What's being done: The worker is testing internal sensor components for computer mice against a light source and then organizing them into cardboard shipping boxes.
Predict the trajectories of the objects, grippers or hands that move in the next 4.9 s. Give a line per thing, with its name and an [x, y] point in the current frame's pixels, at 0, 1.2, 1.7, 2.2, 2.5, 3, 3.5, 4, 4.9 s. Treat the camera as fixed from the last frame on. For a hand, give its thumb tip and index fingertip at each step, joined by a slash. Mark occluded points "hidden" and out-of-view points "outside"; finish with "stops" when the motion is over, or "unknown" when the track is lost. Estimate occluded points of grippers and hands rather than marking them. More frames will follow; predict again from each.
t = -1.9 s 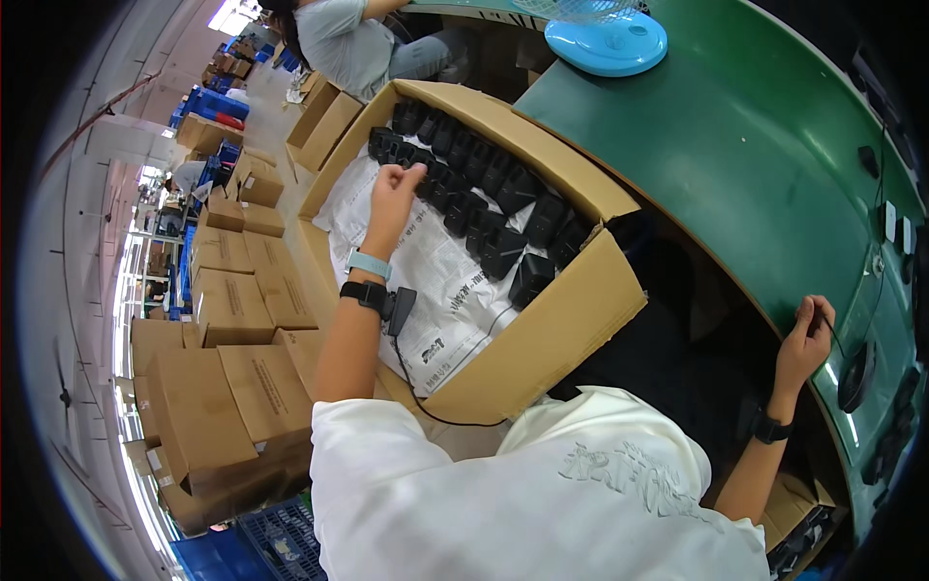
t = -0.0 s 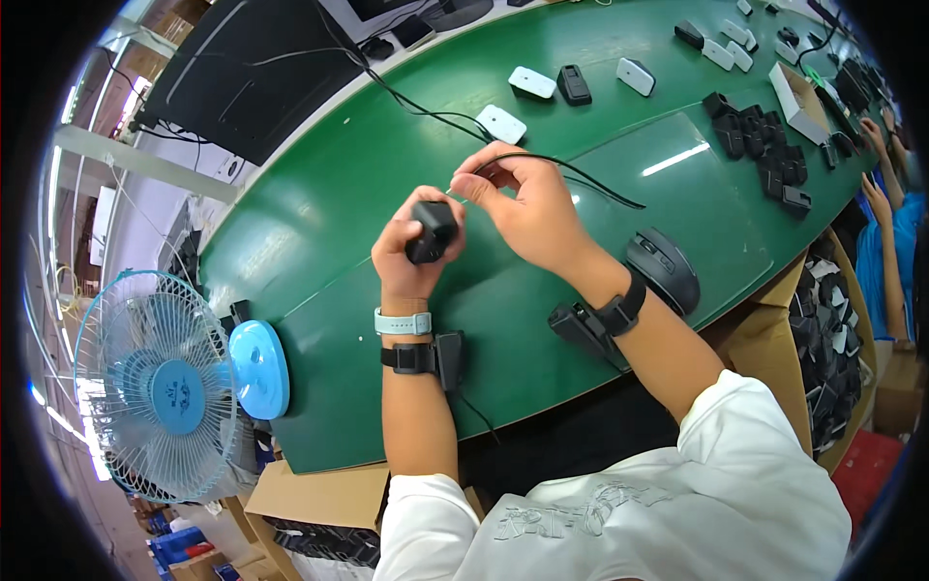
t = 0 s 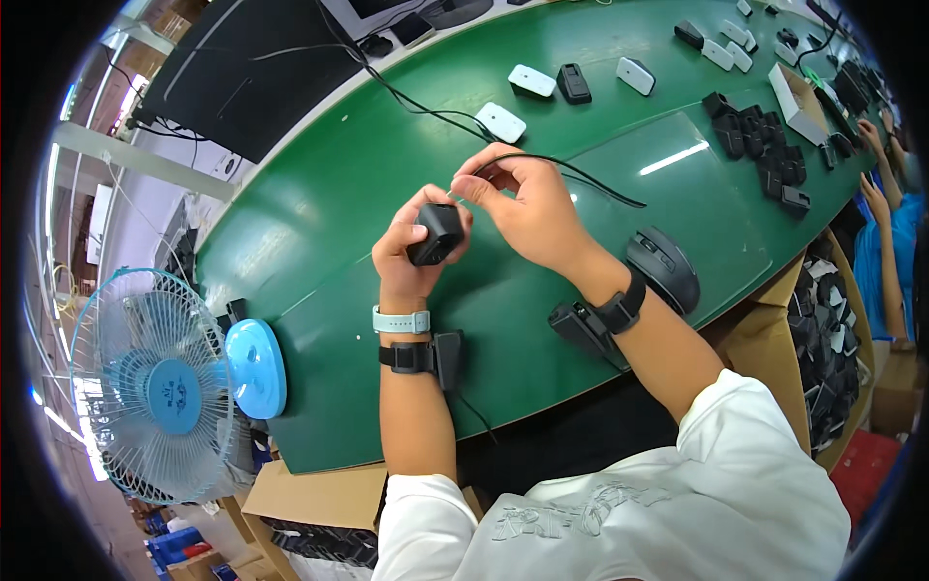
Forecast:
black mouse charging dock: [436, 234] [453, 239] [468, 186] [462, 197] [430, 199] [477, 209] [355, 210] [304, 274] [304, 274]
black wireless mouse: [665, 269] hidden [563, 179] [495, 167] [493, 284] [524, 292] stops
black USB cable: [569, 167] [532, 152] [450, 121] [437, 119] [428, 111] [528, 138] [592, 130] [663, 117] [555, 134]
left hand: [405, 219]/[441, 191] [433, 209]/[467, 199] [448, 184]/[471, 160] [479, 216]/[455, 168] [417, 210]/[421, 180] [499, 216]/[480, 191] [366, 218]/[341, 205] [320, 213]/[291, 219] [442, 194]/[471, 199]
right hand: [458, 182]/[459, 180] [532, 242]/[547, 221] [559, 169]/[554, 135] [488, 199]/[507, 127] [516, 292]/[476, 265] [483, 208]/[485, 197] [528, 155]/[529, 163] [740, 162]/[748, 163] [473, 181]/[470, 185]

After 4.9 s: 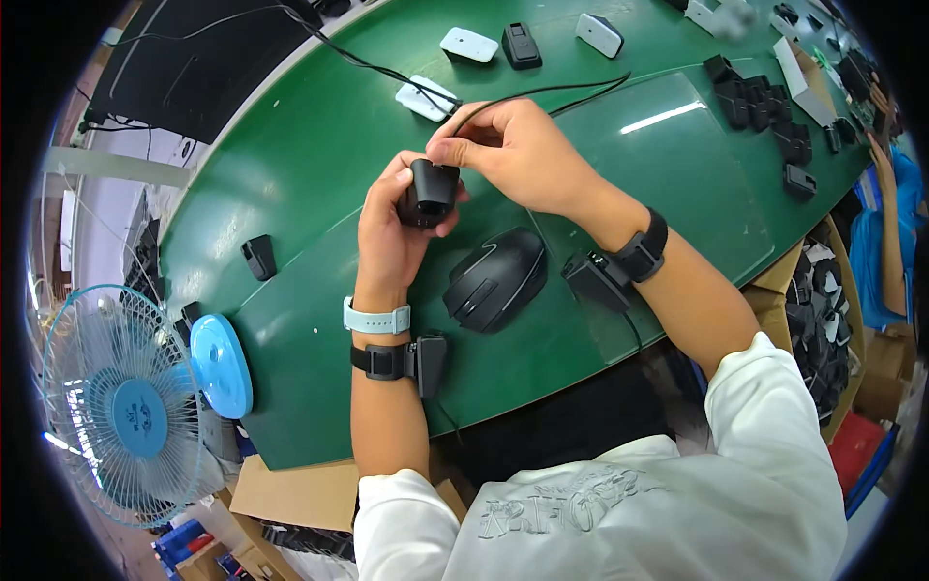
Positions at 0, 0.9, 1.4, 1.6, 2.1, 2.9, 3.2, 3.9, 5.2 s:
black mouse charging dock: [428, 193] [379, 158] [413, 164] [405, 173] [368, 194] [323, 208] [313, 486] [533, 434] hidden
black wireless mouse: [495, 279] [493, 293] [446, 130] [441, 134] [489, 305] [498, 303] stops
black USB cable: [537, 90] [374, 86] [364, 86] [364, 89] [347, 88] [531, 60] [532, 165] [561, 165] hidden
left hand: [399, 166]/[435, 170] [347, 157]/[379, 133] [444, 191]/[409, 134] [443, 203]/[407, 137] [392, 192]/[362, 169] [345, 217]/[312, 202] [349, 497]/[304, 452] [528, 520]/[486, 509] [450, 427]/[454, 422]
right hand: [435, 149]/[432, 153] [532, 299]/[465, 269] [442, 168]/[442, 82] [437, 198]/[437, 91] [522, 301]/[467, 293] [447, 126]/[465, 126] [536, 255]/[564, 223] [521, 432]/[507, 416] [460, 413]/[450, 408]

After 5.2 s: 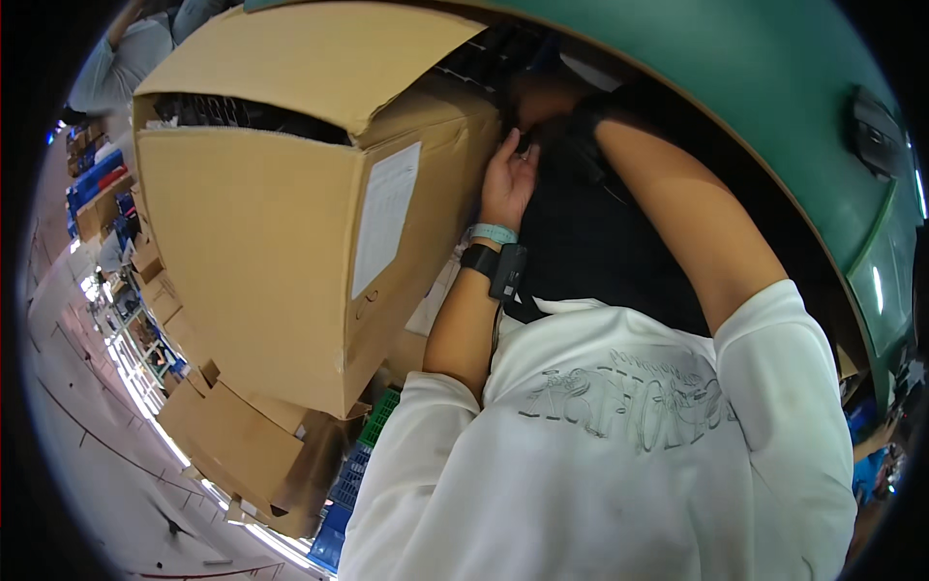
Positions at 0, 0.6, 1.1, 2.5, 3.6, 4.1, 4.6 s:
left hand: [508, 132]/[513, 131] [513, 141]/[516, 146] [505, 142]/[511, 145] [478, 141]/[489, 149] [478, 140]/[494, 135] stops
right hand: [525, 129]/[515, 115] [529, 134]/[516, 113] [511, 132]/[512, 113] [492, 130]/[506, 115] [496, 121]/[510, 105] stops

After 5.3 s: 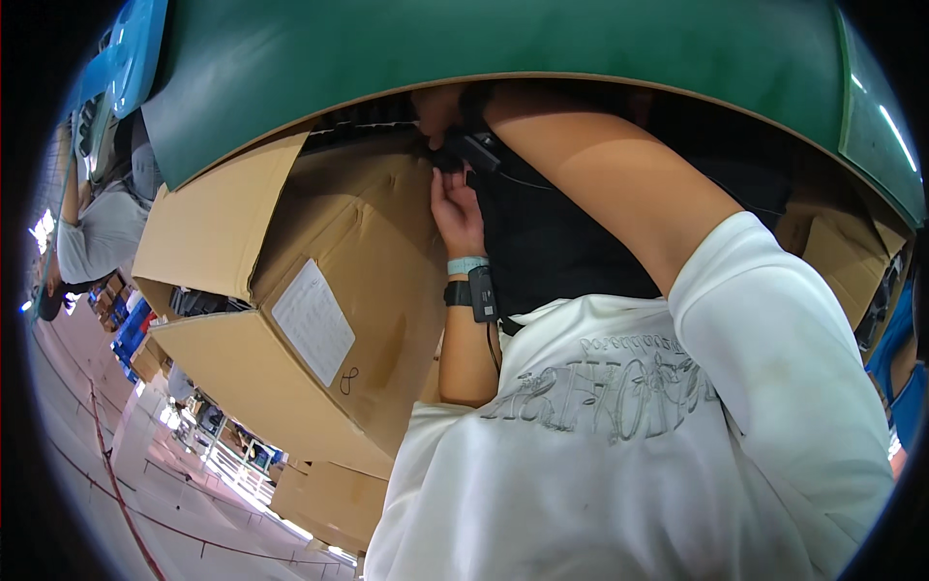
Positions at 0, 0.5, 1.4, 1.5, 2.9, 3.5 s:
left hand: [428, 169]/[441, 169] [429, 161]/[445, 181] [440, 162]/[461, 171] [443, 161]/[463, 171] [430, 184]/[447, 172] [432, 179]/[451, 161]
right hand: [435, 151]/[438, 123] [451, 144]/[451, 125] [440, 148]/[450, 132] [440, 147]/[450, 130] [452, 142]/[432, 143] [465, 133]/[440, 136]

